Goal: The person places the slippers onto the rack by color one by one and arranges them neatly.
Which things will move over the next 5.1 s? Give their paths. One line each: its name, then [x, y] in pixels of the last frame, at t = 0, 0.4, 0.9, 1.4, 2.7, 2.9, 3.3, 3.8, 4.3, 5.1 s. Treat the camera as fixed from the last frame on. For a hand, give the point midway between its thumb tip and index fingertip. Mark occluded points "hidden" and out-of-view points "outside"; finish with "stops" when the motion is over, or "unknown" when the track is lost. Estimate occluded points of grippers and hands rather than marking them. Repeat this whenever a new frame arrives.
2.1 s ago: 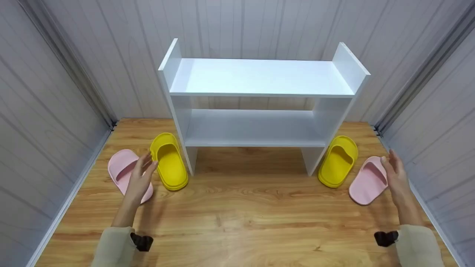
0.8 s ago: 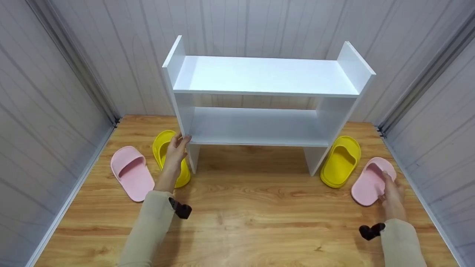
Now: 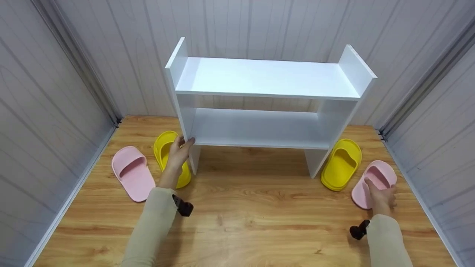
pink slipper: [373, 184] [374, 184] [374, 184] [376, 184] [378, 179] [377, 177] [374, 176] [371, 174] [364, 174] [358, 189]
right hand: [380, 181] [375, 181] [374, 182] [377, 181] [378, 173] [377, 171] [374, 168] [371, 166] [364, 166] [356, 181]

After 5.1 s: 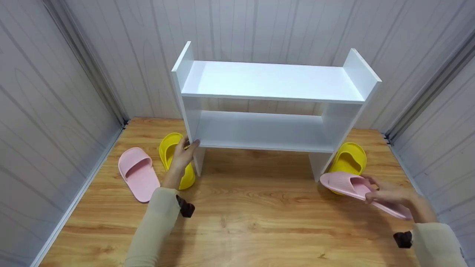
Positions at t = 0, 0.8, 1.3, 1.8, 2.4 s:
pink slipper: [363, 193] [329, 187] [313, 178] [300, 165] [294, 145]
right hand: [361, 185] [329, 181] [313, 174] [304, 161] [298, 144]

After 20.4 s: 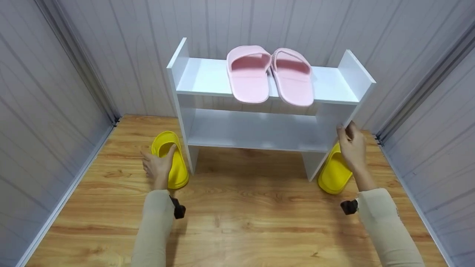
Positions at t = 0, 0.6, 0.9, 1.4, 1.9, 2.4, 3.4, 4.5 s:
yellow slipper: [170, 159] [170, 159] [170, 160] [171, 159] [170, 160] [169, 162] [159, 164] [143, 187]

